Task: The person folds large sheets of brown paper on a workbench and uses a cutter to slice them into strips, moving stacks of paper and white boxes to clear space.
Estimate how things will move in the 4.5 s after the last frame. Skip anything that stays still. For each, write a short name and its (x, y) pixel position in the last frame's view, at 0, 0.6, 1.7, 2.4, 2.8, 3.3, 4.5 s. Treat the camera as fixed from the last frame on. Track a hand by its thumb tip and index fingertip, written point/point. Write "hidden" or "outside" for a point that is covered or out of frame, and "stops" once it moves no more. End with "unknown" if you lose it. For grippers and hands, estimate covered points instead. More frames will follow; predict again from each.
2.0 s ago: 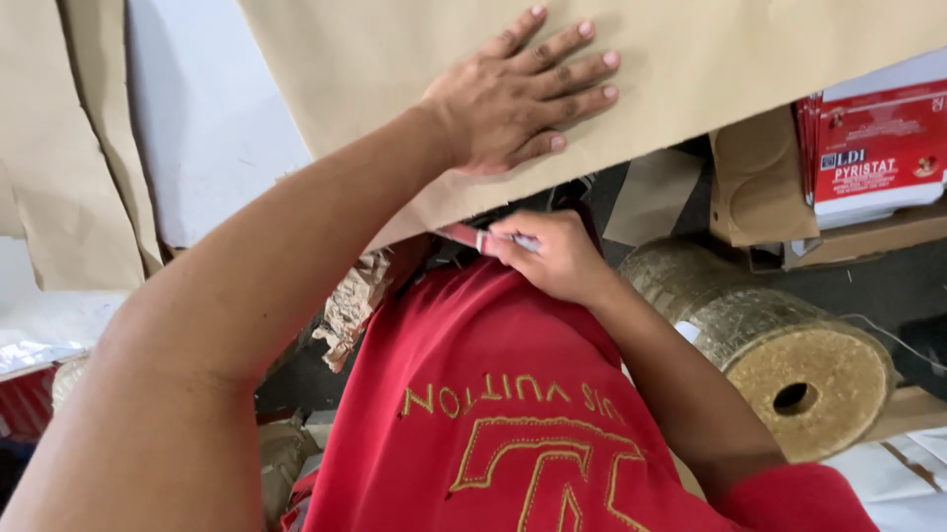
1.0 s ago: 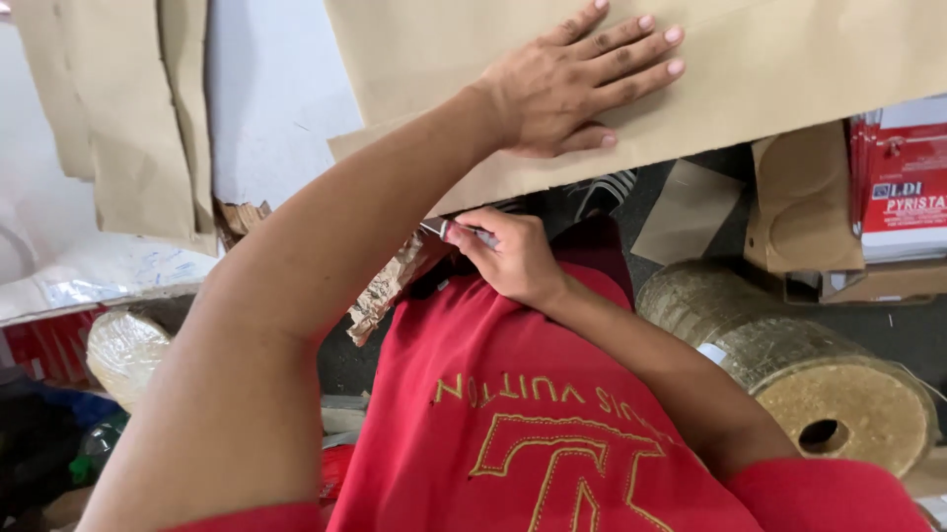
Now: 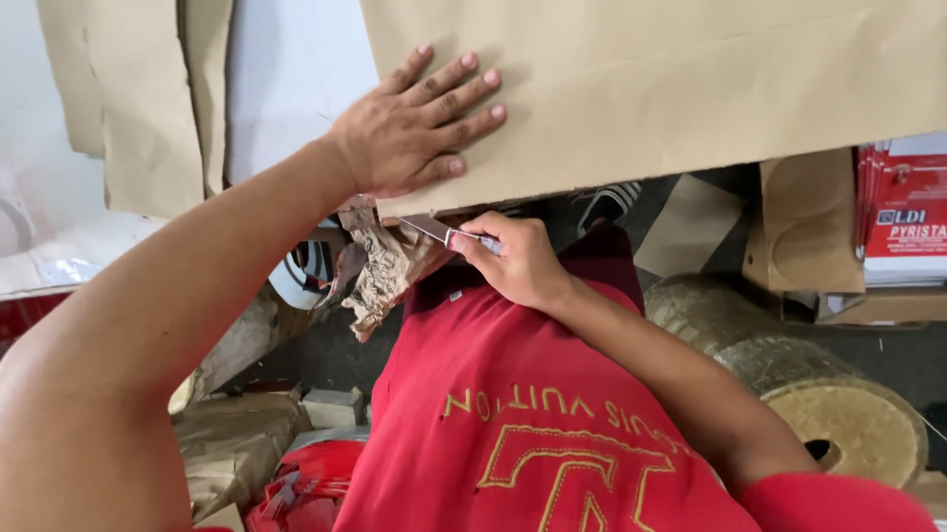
small knife with red and white handle: (450, 238) (557, 246) (891, 189) (771, 208) (783, 207) (756, 187) (655, 216)
long brown paper strip: (695, 100) (738, 95) outside outside outside outside outside
left hand: (466, 166)/(504, 109) (487, 171)/(502, 90) outside (720, 145)/(742, 123) (743, 130)/(764, 113) (740, 149)/(784, 119) (726, 150)/(777, 109)
right hand: (450, 236)/(457, 229) (571, 252)/(569, 246) (912, 198)/(899, 195) (792, 213)/(783, 209) (803, 214)/(794, 210) (771, 183)/(761, 186) (665, 212)/(661, 210)

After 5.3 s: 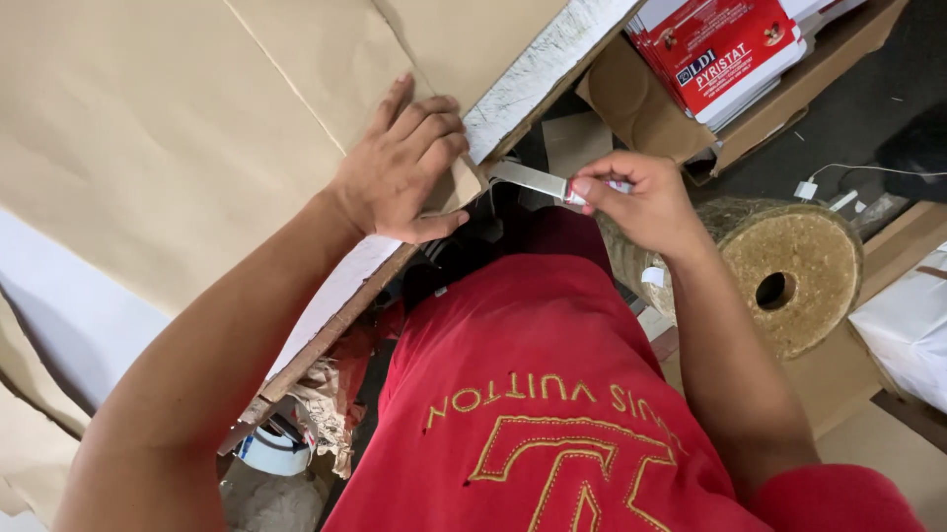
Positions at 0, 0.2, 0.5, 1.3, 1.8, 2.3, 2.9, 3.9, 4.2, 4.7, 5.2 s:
small knife with red and white handle: (567, 189) (559, 172) (554, 163) (546, 155) (507, 161) (500, 210) (512, 251) outside outside outside outside
long brown paper strip: (318, 44) (323, 36) (320, 25) (320, 26) (312, 23) (316, 48) outside outside (11, 440) outside outside
left hand: (462, 215)/(464, 140) (459, 213)/(476, 133) (454, 206)/(465, 148) (452, 202)/(459, 140) (447, 205)/(471, 136) (447, 218)/(476, 134) (477, 222)/(483, 115) outside outside (193, 505)/(195, 505) (150, 398)/(129, 389)
right hand: (579, 185)/(577, 184) (572, 170)/(570, 172) (565, 166)/(563, 165) (561, 162)/(560, 162) (523, 169)/(518, 167) (507, 212)/(503, 207) (534, 242)/(528, 235) outside outside outside outside

